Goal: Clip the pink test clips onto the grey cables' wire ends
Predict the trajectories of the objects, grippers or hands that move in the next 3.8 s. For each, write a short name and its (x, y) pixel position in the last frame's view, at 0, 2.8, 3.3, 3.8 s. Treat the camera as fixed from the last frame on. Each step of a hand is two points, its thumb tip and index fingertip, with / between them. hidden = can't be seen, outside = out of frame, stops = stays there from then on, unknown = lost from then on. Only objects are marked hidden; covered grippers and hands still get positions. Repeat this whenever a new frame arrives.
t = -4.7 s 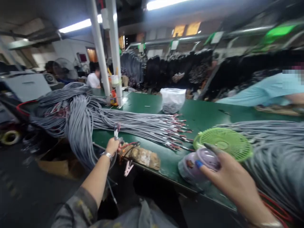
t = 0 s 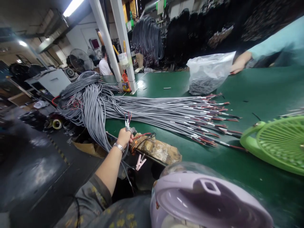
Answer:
purple lidded water bottle: hidden hidden (237, 161) outside
small bunch of grey cables with coloured wire ends: (127, 125) (141, 134) (139, 130) (137, 127)
left hand: (134, 128)/(133, 133) (138, 138)/(135, 136) (139, 135)/(135, 135) (135, 133)/(134, 133)

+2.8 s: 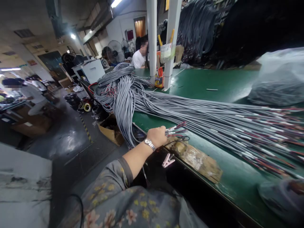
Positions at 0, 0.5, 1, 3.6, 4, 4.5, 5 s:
small bunch of grey cables with coloured wire ends: (170, 132) (169, 128) (167, 124) (165, 177) (154, 178) (144, 165) (144, 166)
left hand: (167, 135)/(163, 133) (168, 133)/(163, 132) (163, 130)/(162, 129) (167, 186)/(165, 185) (156, 188)/(154, 186) (156, 171)/(151, 176) (157, 171)/(153, 174)

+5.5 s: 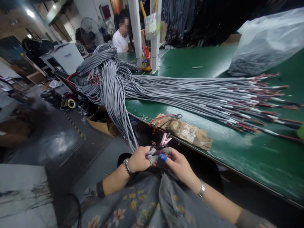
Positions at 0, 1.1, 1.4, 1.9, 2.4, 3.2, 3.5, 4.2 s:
small bunch of grey cables with coloured wire ends: (152, 152) (151, 150) (149, 150) (152, 153) (143, 147) (148, 149) stops
left hand: (159, 158)/(156, 160) (165, 159)/(157, 160) (165, 156)/(156, 158) (162, 162)/(158, 162) (160, 150)/(155, 156) (163, 155)/(154, 158) (159, 156)/(154, 158) (163, 157)/(154, 160)
right hand: (159, 155)/(160, 154) (160, 151)/(160, 154) (159, 152)/(159, 152) (159, 153)/(158, 154) (160, 151)/(161, 155) (161, 154)/(157, 151) (155, 153)/(156, 149) (157, 150)/(157, 152)

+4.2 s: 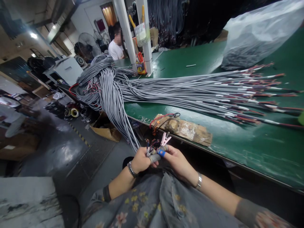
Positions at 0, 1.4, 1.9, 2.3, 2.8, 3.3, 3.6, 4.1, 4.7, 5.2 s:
small bunch of grey cables with coloured wire ends: (149, 151) (147, 151) (146, 151) (145, 149) (145, 146) (150, 141) (151, 142) (147, 145) (149, 143) (145, 148)
left hand: (165, 157)/(157, 161) (164, 156)/(155, 159) (163, 155)/(156, 159) (163, 154)/(155, 157) (160, 155)/(155, 158) (161, 153)/(158, 154) (162, 154)/(159, 156) (161, 155)/(157, 158) (164, 152)/(158, 155) (162, 151)/(157, 156)
right hand: (157, 150)/(159, 153) (159, 152)/(160, 153) (158, 150)/(159, 153) (158, 152)/(159, 153) (173, 141)/(166, 148) (170, 135)/(161, 141) (169, 135)/(160, 137) (170, 134)/(161, 139) (169, 135)/(161, 136) (169, 135)/(162, 138)

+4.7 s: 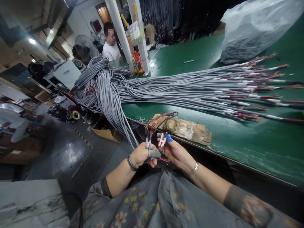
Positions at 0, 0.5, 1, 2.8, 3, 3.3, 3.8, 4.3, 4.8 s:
small bunch of grey cables with coloured wire ends: (148, 144) (143, 150) (147, 149) (145, 150) (146, 151) (144, 153) (145, 153) (147, 152) (148, 156)
right hand: (167, 135)/(159, 137) (166, 136)/(161, 139) (165, 134)/(159, 136) (167, 135)/(158, 137) (165, 135)/(159, 136) (170, 133)/(159, 137) (169, 136)/(161, 143) (169, 135)/(160, 136) (157, 153)/(158, 155)

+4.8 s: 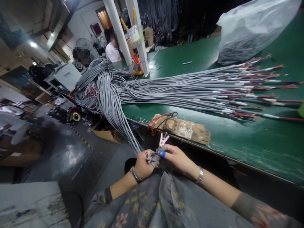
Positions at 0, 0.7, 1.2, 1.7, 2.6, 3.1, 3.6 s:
small bunch of grey cables with coloured wire ends: (149, 156) (147, 154) (142, 154) (140, 153) (140, 153) (140, 154) (147, 149)
left hand: (158, 156)/(156, 160) (162, 157)/(158, 161) (160, 153)/(156, 158) (153, 147)/(152, 153) (155, 152)/(154, 158) (155, 153)/(154, 158) (163, 150)/(161, 156)
right hand: (158, 153)/(158, 155) (158, 152)/(159, 155) (156, 149)/(158, 153) (155, 150)/(157, 153) (156, 151)/(157, 155) (165, 142)/(160, 147) (171, 134)/(162, 144)

